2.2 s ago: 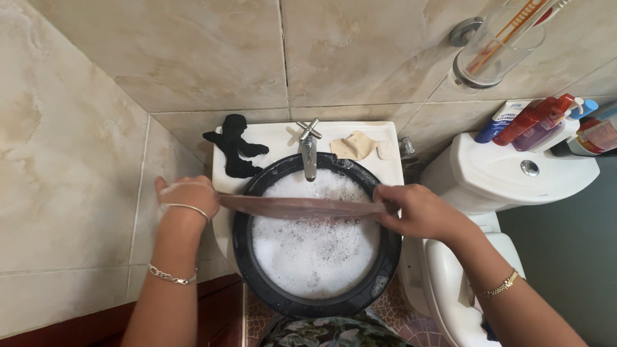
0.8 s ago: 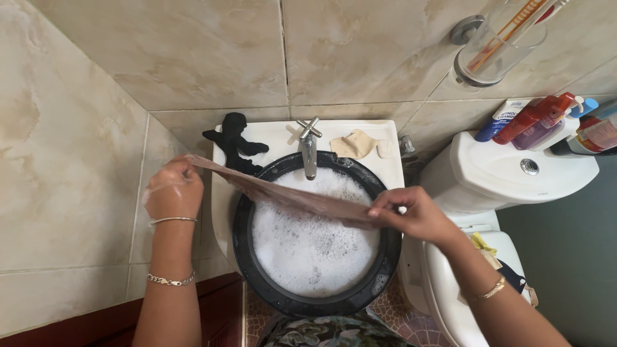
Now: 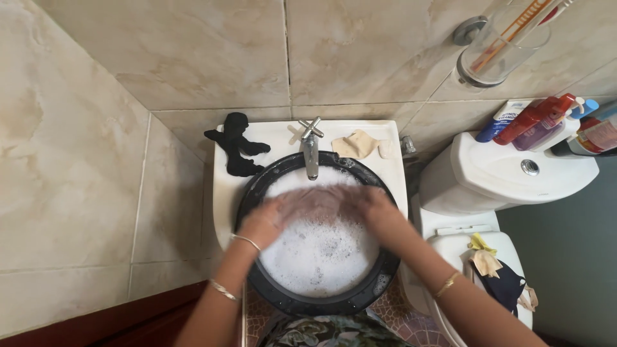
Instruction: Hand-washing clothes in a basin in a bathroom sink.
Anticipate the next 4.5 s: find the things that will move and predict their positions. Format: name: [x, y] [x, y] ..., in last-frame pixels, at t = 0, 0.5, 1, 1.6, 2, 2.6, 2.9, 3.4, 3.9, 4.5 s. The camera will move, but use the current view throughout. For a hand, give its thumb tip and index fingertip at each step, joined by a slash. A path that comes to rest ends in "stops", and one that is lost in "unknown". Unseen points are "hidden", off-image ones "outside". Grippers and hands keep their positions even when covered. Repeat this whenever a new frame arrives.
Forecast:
pinkish-brown garment: [316, 204] [327, 204] [333, 202] [331, 209] [309, 213] [316, 206] [339, 194] [315, 225] [270, 177] [226, 130]
left hand: [299, 216]/[285, 209] [310, 192]/[310, 192] [337, 192]/[335, 184] [284, 211]/[296, 209] [261, 191]/[268, 191] [328, 194]/[325, 190] [343, 203]/[349, 202] [348, 185]/[334, 211] [346, 223]/[331, 223] [245, 161]/[259, 134]
right hand: [366, 218]/[360, 205] [349, 190]/[351, 189] [322, 234]/[341, 176] [354, 194]/[339, 190] [353, 228]/[349, 216] [353, 186]/[347, 186] [355, 166]/[337, 174] [313, 253]/[313, 261] [300, 268]/[306, 267] [364, 149]/[355, 136]

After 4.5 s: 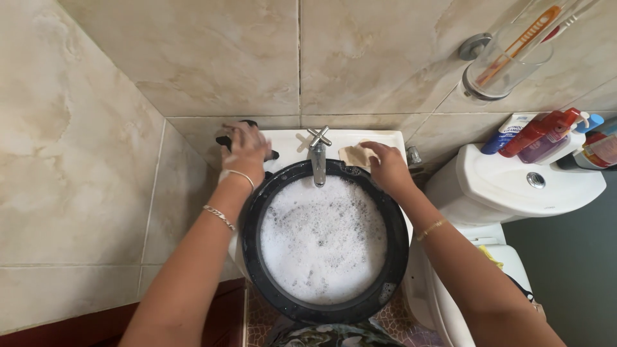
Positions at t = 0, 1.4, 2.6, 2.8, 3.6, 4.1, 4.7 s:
pinkish-brown garment: [238, 136] [252, 146] stops
small beige cloth: [356, 155] [341, 203] hidden hidden [344, 216] [335, 213] hidden
left hand: [255, 167]/[270, 141] [338, 213]/[334, 213] [322, 231]/[316, 213] [325, 234]/[314, 221] [296, 205]/[295, 210] [300, 202]/[309, 204] [321, 214]/[330, 223]
right hand: [371, 158]/[363, 145] [339, 220]/[341, 211] [319, 221]/[322, 199] [325, 220]/[334, 235] [346, 204]/[349, 200] [351, 204]/[357, 199] [315, 210]/[320, 224]

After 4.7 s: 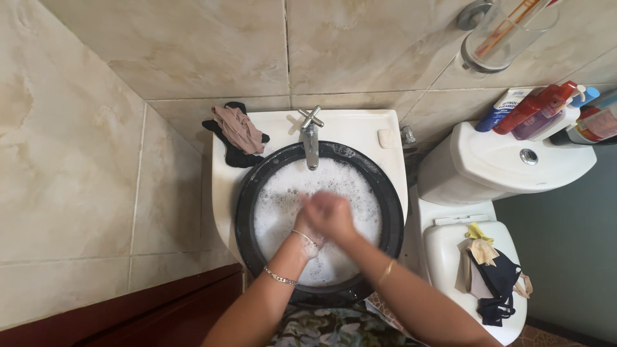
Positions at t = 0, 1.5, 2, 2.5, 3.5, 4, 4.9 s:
small beige cloth: hidden [275, 181] [292, 193] [306, 197] [332, 205] stops
white soap bar: [386, 139] [370, 146] hidden hidden hidden hidden hidden
left hand: [314, 197]/[323, 205] [254, 176]/[276, 161] [302, 198]/[297, 201] [300, 197]/[318, 201] [315, 194]/[337, 193] [317, 193]/[338, 192] [315, 193]/[332, 189]
right hand: [307, 193]/[313, 206] [369, 152]/[373, 139] [333, 182]/[324, 182] [313, 191]/[305, 185] [339, 181]/[334, 170] [335, 188]/[327, 169] [318, 193]/[323, 190]

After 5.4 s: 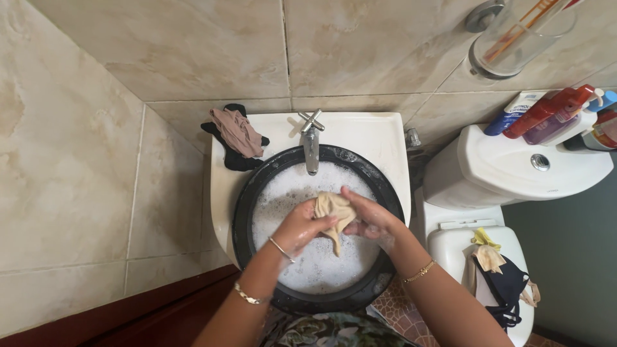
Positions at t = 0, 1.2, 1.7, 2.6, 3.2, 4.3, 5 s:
small beige cloth: [334, 213] [306, 204] [294, 187] [308, 207] [301, 220] [291, 226] [303, 222]
left hand: [335, 213]/[337, 203] [289, 193]/[306, 182] [270, 184]/[293, 169] [307, 195]/[319, 181] [300, 187]/[330, 193] [271, 183]/[329, 172] [286, 182]/[332, 172]
right hand: [347, 185]/[330, 206] [327, 198]/[333, 202] [336, 197]/[339, 195] [298, 197]/[292, 192] [321, 203]/[320, 193] [311, 201]/[309, 171] [317, 190]/[308, 168]

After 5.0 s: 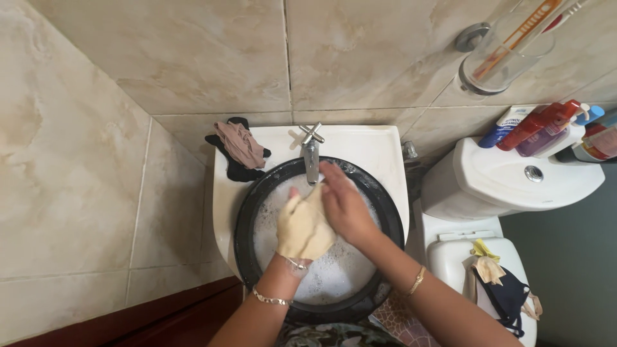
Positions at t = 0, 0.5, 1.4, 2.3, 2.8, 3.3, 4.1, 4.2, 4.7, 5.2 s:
small beige cloth: [306, 227] [300, 222] [306, 202] [334, 221] [292, 243] [314, 236] [285, 230] [284, 231] [286, 219] [283, 229]
white soap bar: hidden hidden [346, 208] hidden hidden hidden hidden hidden hidden [318, 221]
left hand: [289, 187]/[333, 178] [291, 186]/[319, 175] [284, 178]/[318, 166] [320, 223]/[319, 223] [294, 201]/[310, 208] [303, 195]/[344, 195] [250, 206]/[298, 187] [253, 204]/[296, 188] [282, 200]/[309, 186] [271, 204]/[290, 182]
right hand: [319, 195]/[311, 174] [364, 159]/[347, 144] [351, 186]/[329, 184] [348, 196]/[347, 197] [287, 213]/[276, 219] [327, 212]/[325, 202] [330, 220]/[323, 202] [324, 219]/[316, 200] [281, 235]/[275, 206] [319, 212]/[310, 209]

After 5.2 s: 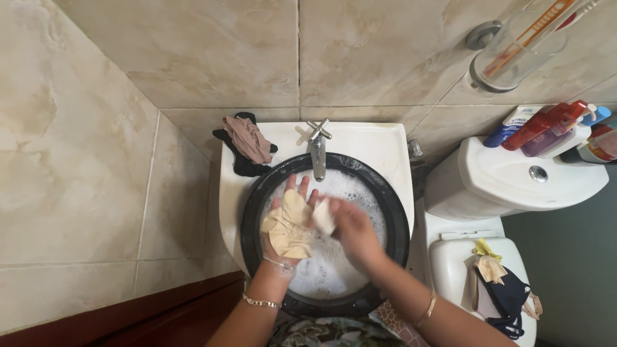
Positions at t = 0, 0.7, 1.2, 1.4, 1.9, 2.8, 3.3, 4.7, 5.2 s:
small beige cloth: [288, 226] [290, 213] [300, 212] [293, 208] [289, 209] [322, 218] [322, 239] [327, 238] [331, 204]
white soap bar: [324, 217] [299, 224] [321, 195] [306, 203] [299, 200] [375, 155] stops
left hand: [276, 200]/[296, 178] [282, 192]/[306, 170] [283, 192]/[310, 171] [287, 190]/[308, 169] [286, 189]/[302, 166] [319, 220]/[326, 186] [322, 244]/[327, 190] [326, 209]/[334, 214] [320, 212]/[317, 206]
right hand: [325, 208]/[316, 206] [303, 220]/[306, 205] [316, 202]/[317, 190] [308, 203]/[307, 190] [301, 203]/[302, 191] [376, 156]/[382, 146] [326, 226]/[321, 196] [322, 191]/[319, 201] [334, 201]/[344, 182]

